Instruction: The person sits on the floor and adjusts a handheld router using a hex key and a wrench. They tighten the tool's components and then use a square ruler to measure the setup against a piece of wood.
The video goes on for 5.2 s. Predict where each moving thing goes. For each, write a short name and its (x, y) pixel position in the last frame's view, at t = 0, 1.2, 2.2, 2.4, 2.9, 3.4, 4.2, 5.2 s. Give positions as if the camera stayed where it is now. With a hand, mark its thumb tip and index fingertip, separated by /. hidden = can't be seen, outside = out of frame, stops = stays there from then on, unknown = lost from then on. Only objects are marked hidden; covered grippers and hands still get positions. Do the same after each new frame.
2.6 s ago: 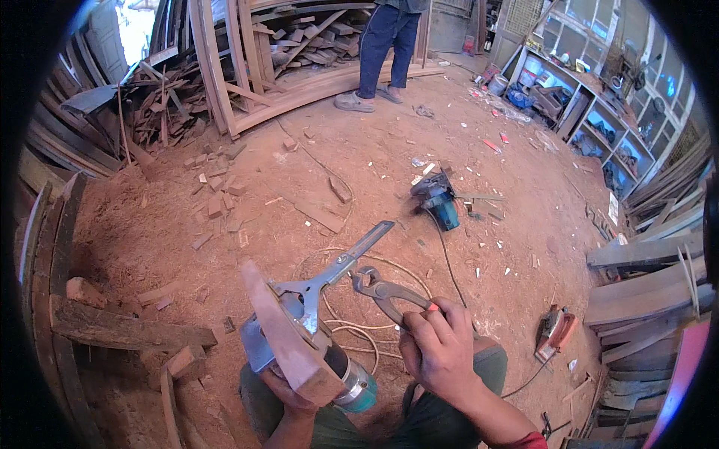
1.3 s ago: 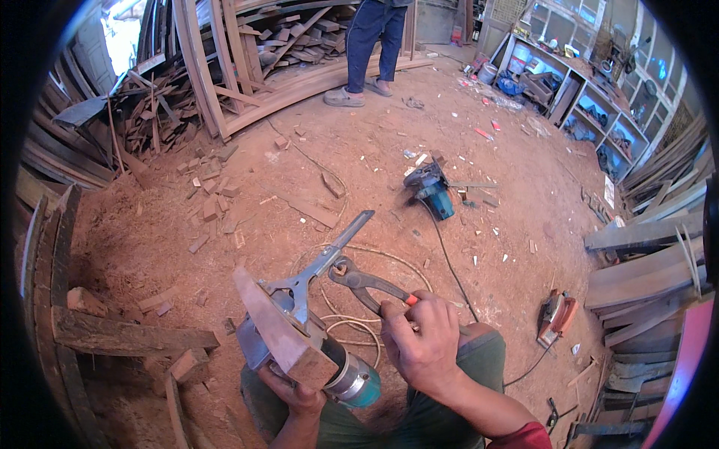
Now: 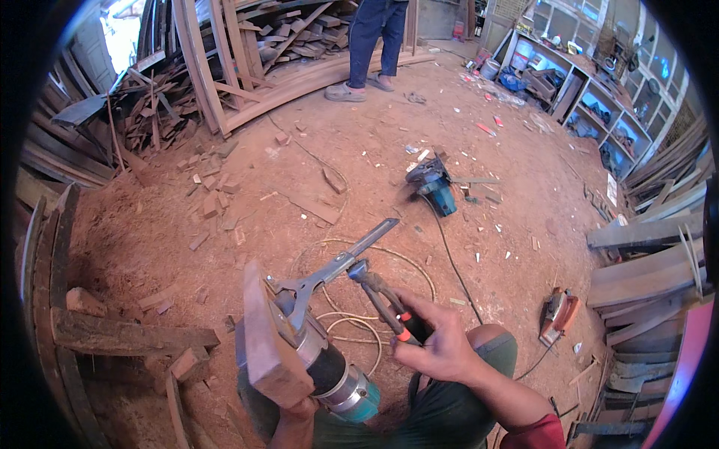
handheld router with wooden guide fence: (306, 346) (289, 336) (297, 336) (300, 335) (318, 337) (308, 337) (328, 348) (337, 360)
pincers with red and black handles: (388, 305) (390, 334) (398, 328) (400, 325) (390, 288) (408, 267) (420, 258) (431, 270)
left hand: (299, 377)/(294, 334) (246, 349)/(300, 310) (259, 352)/(306, 313) (262, 351)/(317, 316) (307, 358)/(278, 322) (299, 356)/(270, 322) (329, 373)/(297, 322) (340, 385)/(316, 327)
right hand: (398, 344)/(394, 293) (409, 356)/(387, 336) (398, 351)/(386, 330) (401, 358)/(382, 336) (405, 317)/(411, 274) (398, 288)/(407, 272) (416, 293)/(414, 277) (436, 309)/(427, 298)

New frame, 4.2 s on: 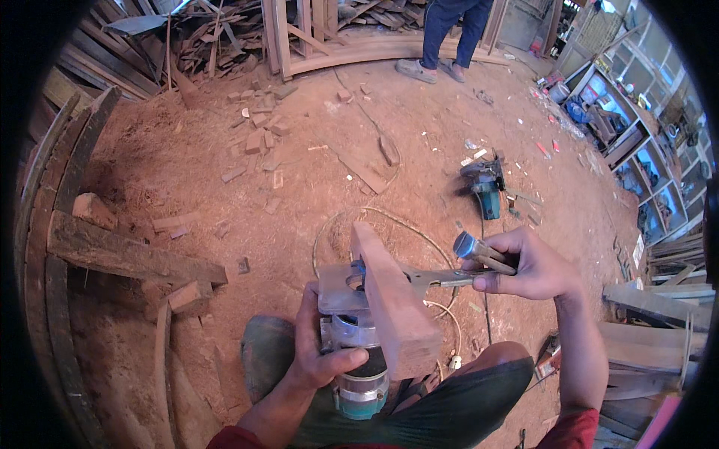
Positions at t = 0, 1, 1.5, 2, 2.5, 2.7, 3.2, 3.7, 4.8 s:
handheld router with wooden guide fence: (368, 323) (373, 339) (381, 340) (329, 269) (320, 265) (320, 256) (354, 272) (343, 257) (338, 257)
pincers with red and black handles: (488, 256) (500, 273) (514, 271) (497, 343) (500, 365) (500, 367) (504, 352) hidden hidden
left hand: (364, 351)/(340, 286) (367, 365)/(354, 296) (357, 328)/(359, 286) (305, 266)/(316, 253) (310, 257)/(319, 253) (317, 274)/(313, 258) (347, 261)/(352, 257) (367, 267)/(339, 249) unknown
right hand: (476, 289)/(474, 272) (492, 312)/(482, 297) (490, 304)/(486, 290) (475, 347)/(489, 343) (489, 375)/(502, 368) (492, 376)/(504, 369) (499, 353)/(506, 352) (391, 258)/(396, 238) (337, 314)/(333, 276)

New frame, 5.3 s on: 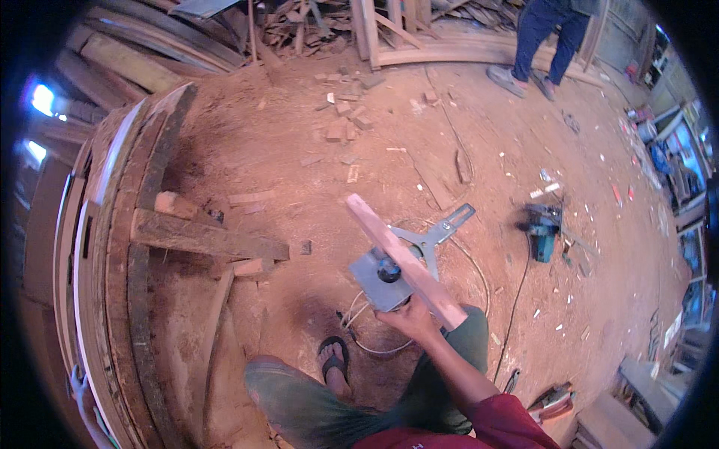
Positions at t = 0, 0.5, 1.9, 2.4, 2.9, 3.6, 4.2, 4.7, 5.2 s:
handheld router with wooden guide fence: (395, 265) (421, 263) (392, 404) (401, 403) (405, 395) (409, 407) stops
metal square ruler with green handle: (99, 418) hidden (347, 386) (359, 393) (327, 389) (372, 400) (372, 404) stops
left hand: (94, 366)/(95, 373) (58, 352)/(54, 345) (371, 427)/(378, 373) (379, 430)/(393, 373) (359, 442)/(374, 380) (379, 430)/(397, 392) (378, 434)/(398, 395) (375, 433)/(394, 397) (371, 438)/(393, 395)
right hand: (378, 313)/(394, 279) (398, 308)/(412, 273) (448, 419)/(458, 401) (455, 426)/(466, 408) (444, 431)/(459, 411) (447, 432)/(459, 413) (447, 434)/(460, 414) (441, 433)/(455, 413) (440, 432)/(455, 413)

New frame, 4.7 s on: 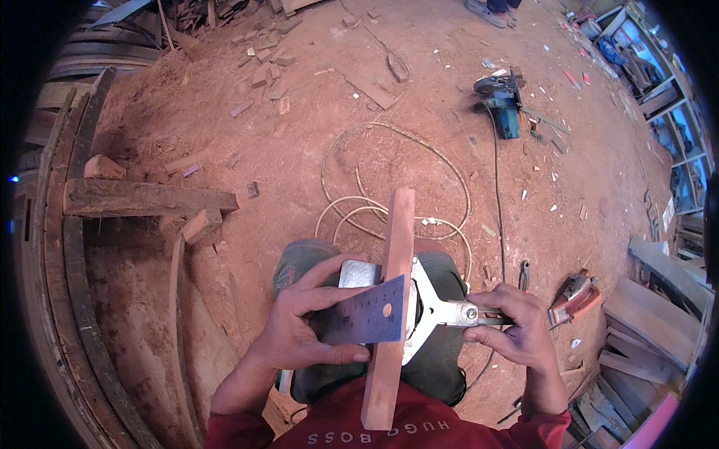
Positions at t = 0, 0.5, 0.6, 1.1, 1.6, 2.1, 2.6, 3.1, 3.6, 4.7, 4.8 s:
handheld router with wooden guide fence: (407, 312) (403, 310) (403, 308) (385, 318) (390, 328) stops
metal square ruler with green handle: (337, 320) (334, 319) (334, 317) (281, 344) (331, 370) (331, 369) (244, 327) (242, 320) stops
left hand: (366, 363)/(370, 293) (361, 371)/(368, 290) (361, 363)/(361, 285) (286, 382)/(291, 280) (334, 375)/(365, 317) (335, 378)/(359, 312) (291, 378)/(287, 311) (292, 379)/(304, 318) stops
right hand: (466, 338)/(473, 301) (464, 337)/(473, 300) (464, 335)/(471, 300) (459, 348)/(468, 312) (456, 358)/(468, 323) (459, 357)/(469, 321) (458, 355)/(471, 322) (455, 359)/(470, 326) (452, 363)/(471, 331) stops

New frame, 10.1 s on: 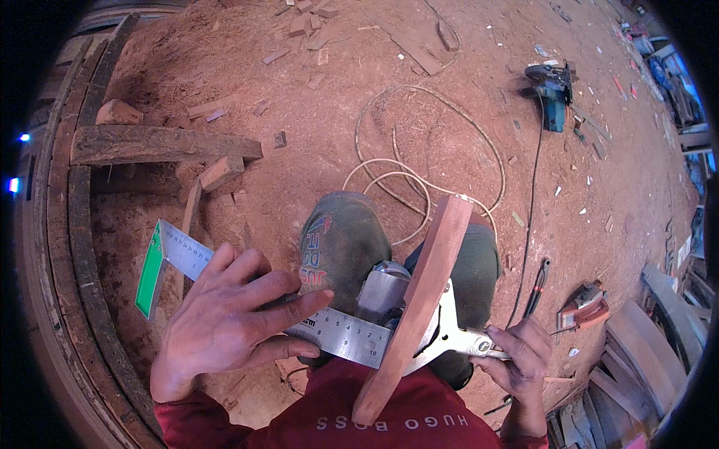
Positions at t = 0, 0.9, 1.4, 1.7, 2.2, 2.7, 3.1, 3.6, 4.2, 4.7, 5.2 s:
metal square ruler with green handle: (250, 294) (251, 293) (251, 294) (248, 295) (249, 296) (252, 295) (252, 295) (252, 293) (254, 294) (252, 294) (253, 234)
left hand: (304, 361)/(324, 298) (305, 360)/(324, 299) (306, 361)/(327, 299) (305, 361)/(325, 298) (304, 363)/(322, 299) (307, 359)/(327, 296) (307, 361)/(327, 300) (308, 359)/(328, 299) (309, 359)/(330, 298) (310, 358)/(328, 297) (264, 254)/(263, 216)

